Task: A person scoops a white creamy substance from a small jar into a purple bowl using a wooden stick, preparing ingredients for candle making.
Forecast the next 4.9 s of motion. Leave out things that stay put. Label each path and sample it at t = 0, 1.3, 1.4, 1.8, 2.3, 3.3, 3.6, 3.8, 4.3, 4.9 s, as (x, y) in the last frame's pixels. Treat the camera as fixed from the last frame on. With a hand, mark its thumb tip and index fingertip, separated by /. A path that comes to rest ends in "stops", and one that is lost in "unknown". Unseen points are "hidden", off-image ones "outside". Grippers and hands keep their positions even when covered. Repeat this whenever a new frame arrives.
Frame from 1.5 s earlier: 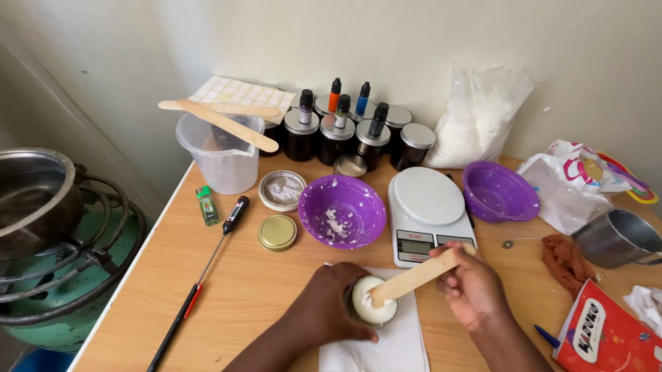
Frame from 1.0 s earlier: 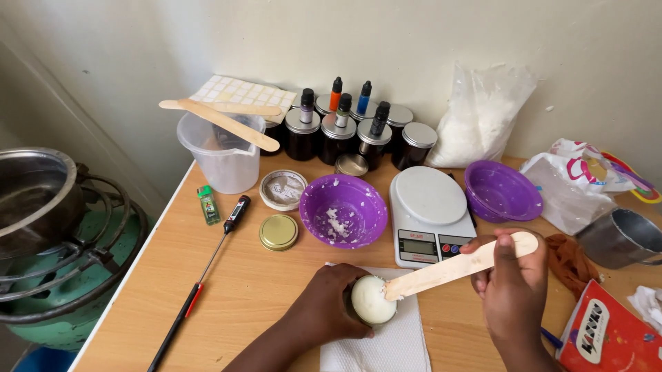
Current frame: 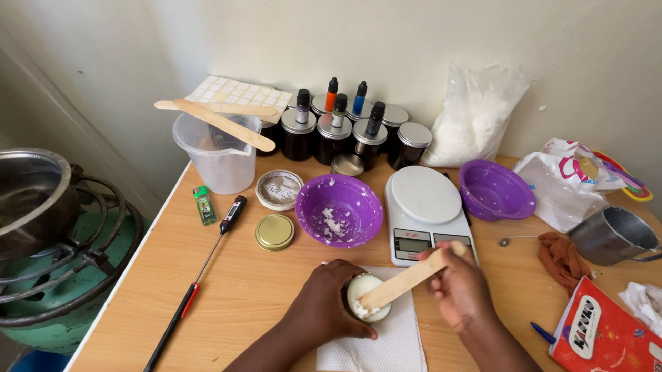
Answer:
wooden stick with wax on its tip: (412, 276) (449, 265) (445, 264) (428, 267) (432, 266) (447, 264) (427, 267) (429, 267) (439, 265) (458, 262)
left hand: (374, 343)/(367, 281) (366, 334)/(361, 274) (368, 333)/(360, 275) (361, 338)/(361, 266) (370, 333)/(361, 274) (366, 323)/(365, 268) (370, 326)/(363, 271) (364, 329)/(364, 266) (375, 327)/(362, 273) (374, 325)/(365, 271)
right hand: (441, 250)/(442, 248) (490, 236)/(487, 238) (486, 237)/(483, 238) (459, 250)/(459, 245) (470, 240)/(468, 243) (486, 236)/(483, 238) (464, 242)/(464, 245) (463, 247)/(464, 243) (478, 237)/(477, 240) (499, 234)/(499, 235)

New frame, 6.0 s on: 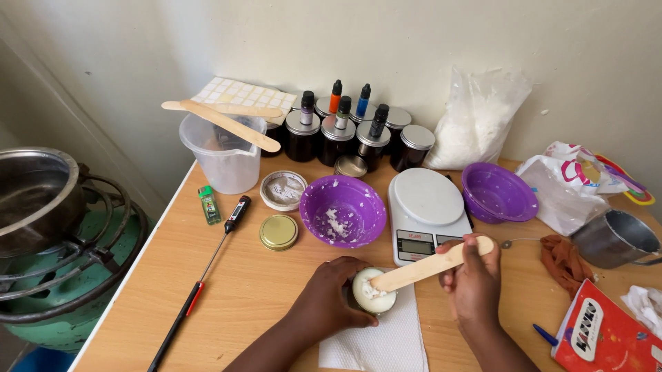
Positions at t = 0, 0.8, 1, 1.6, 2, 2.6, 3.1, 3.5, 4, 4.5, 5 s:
wooden stick with wax on its tip: (431, 265) (444, 268) (424, 269) (445, 268) (439, 267) (420, 271) (445, 258) (464, 260) (422, 263) (458, 258) (453, 255)
left hand: (375, 328)/(374, 275) (377, 331)/(366, 273) (377, 331)/(366, 273) (375, 329)/(365, 270) (366, 322)/(360, 256) (375, 327)/(365, 272) (372, 325)/(372, 270) (379, 328)/(370, 271) (376, 324)/(370, 261) (382, 323)/(375, 269) (389, 327)/(376, 274)
right hand: (472, 239)/(467, 242) (482, 240)/(482, 244) (460, 245)/(459, 246) (482, 240)/(484, 243) (475, 244)/(476, 244) (458, 247)/(458, 246) (489, 238)/(486, 239) (510, 238)/(508, 239) (456, 239)/(456, 239) (502, 237)/(502, 240) (492, 235)/(487, 234)

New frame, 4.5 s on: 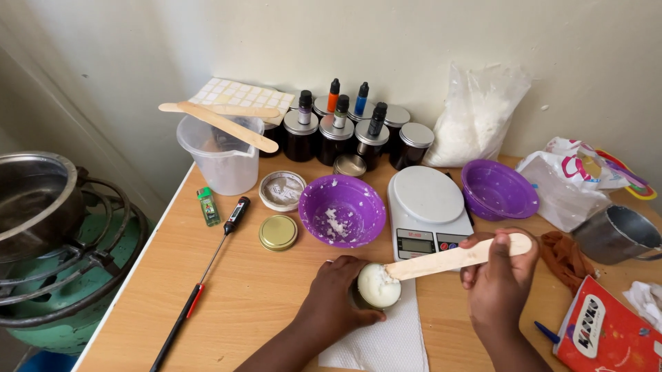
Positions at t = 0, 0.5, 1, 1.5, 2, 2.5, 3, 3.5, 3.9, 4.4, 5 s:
wooden stick with wax on its tip: (458, 257) (453, 254) (429, 222) (419, 228) (419, 221) (414, 222) (408, 228) (407, 227) (417, 228) stops
small glass jar of white wax: (378, 287) (381, 292) (382, 298) (391, 307) (391, 307) (382, 298) (384, 303) stops
left hand: (383, 324)/(375, 269) (389, 327)/(375, 274) (387, 337)/(377, 283) (392, 349)/(387, 286) (394, 349)/(388, 285) (388, 335)/(376, 277) (343, 290)/(343, 277) (346, 252)/(349, 248) (320, 213)/(330, 183) (313, 221)/(320, 186) (385, 358)/(374, 273)
right hand: (502, 236)/(502, 239) (492, 234)/(487, 233) (480, 240)/(467, 234) (467, 234)/(457, 235) (468, 230)/(443, 224) (468, 231)/(456, 230) (463, 236)/(451, 234) (463, 236)/(453, 234) (465, 237)/(442, 229) (470, 236)/(442, 226) (464, 240)/(440, 230)

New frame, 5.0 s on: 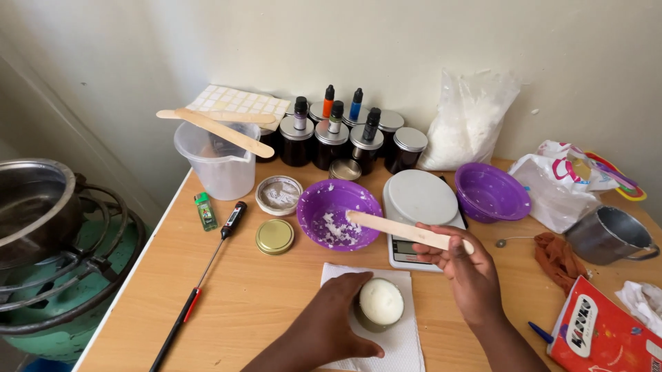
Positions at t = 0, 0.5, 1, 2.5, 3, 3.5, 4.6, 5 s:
wooden stick with wax on its tip: (410, 231) (423, 237) (444, 260) (406, 263) (428, 259) (431, 258) (440, 260) (406, 263)
small glass jar of white wax: (379, 304) (361, 294) stops
left hand: (381, 358)/(369, 274) (370, 327)/(352, 277) (376, 333)/(354, 275) (369, 333)/(363, 275) (367, 330)/(368, 277) (366, 330)/(362, 274) (373, 331)/(361, 277) (367, 332)/(361, 274)
right hand: (455, 240)/(432, 230) (465, 232)/(457, 225) (482, 246)/(485, 239) (440, 239)/(440, 242) (466, 236)/(466, 241) (466, 235)/(466, 235) (478, 239)/(480, 243) (436, 241)/(436, 242)

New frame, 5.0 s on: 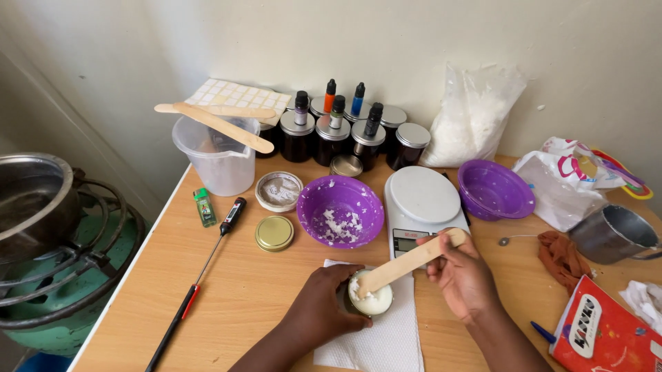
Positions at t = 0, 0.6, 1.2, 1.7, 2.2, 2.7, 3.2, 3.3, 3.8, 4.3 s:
wooden stick with wax on its tip: (411, 260) (439, 258) (450, 255) (428, 256) (445, 255) (420, 262) (440, 258) (435, 257) (448, 255) (423, 255)
left hand: (371, 329)/(365, 270) (373, 328)/(368, 275) (367, 323)/(360, 261) (365, 322)/(354, 251) (375, 324)/(353, 253) (365, 323)/(359, 255) (372, 328)/(357, 258) (373, 329)/(358, 259) (372, 325)/(350, 253) (368, 327)/(355, 260)
right hand: (442, 238)/(442, 239) (477, 238)/(478, 242) (491, 236)/(489, 240) (467, 237)/(465, 238) (482, 235)/(482, 239) (453, 241)/(454, 241) (475, 236)/(473, 239) (469, 235)/(467, 236) (488, 237)/(488, 240) (458, 237)/(459, 237)

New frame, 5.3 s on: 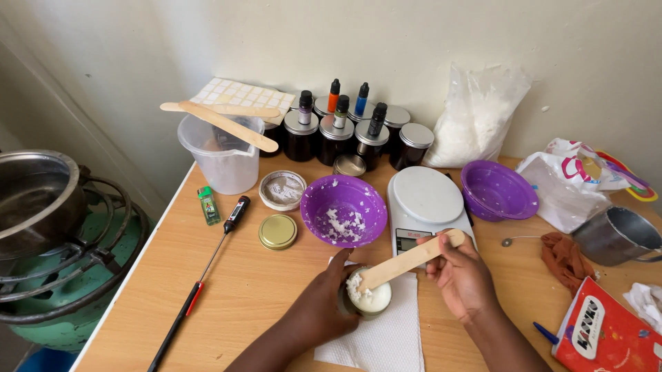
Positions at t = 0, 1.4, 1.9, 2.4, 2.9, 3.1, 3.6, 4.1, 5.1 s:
wooden stick with wax on its tip: (411, 259) (425, 258) (427, 256) (440, 254) (426, 251) (424, 250) (440, 252) (456, 250) (427, 254)
left hand: (358, 319)/(351, 249) (375, 340)/(356, 251) (361, 319)/(358, 256) (373, 331)/(358, 254) (373, 328)/(363, 254) (372, 329)/(362, 255) (376, 334)/(357, 250) (378, 334)/(357, 253) (374, 327)/(361, 255)
right hand: (442, 238)/(441, 239) (456, 236)/(457, 238) (457, 234)/(459, 237) (474, 232)/(476, 236) (450, 236)/(438, 226) (432, 243)/(417, 237) (445, 244)/(434, 242) (456, 245)/(453, 241) (431, 247)/(425, 244)

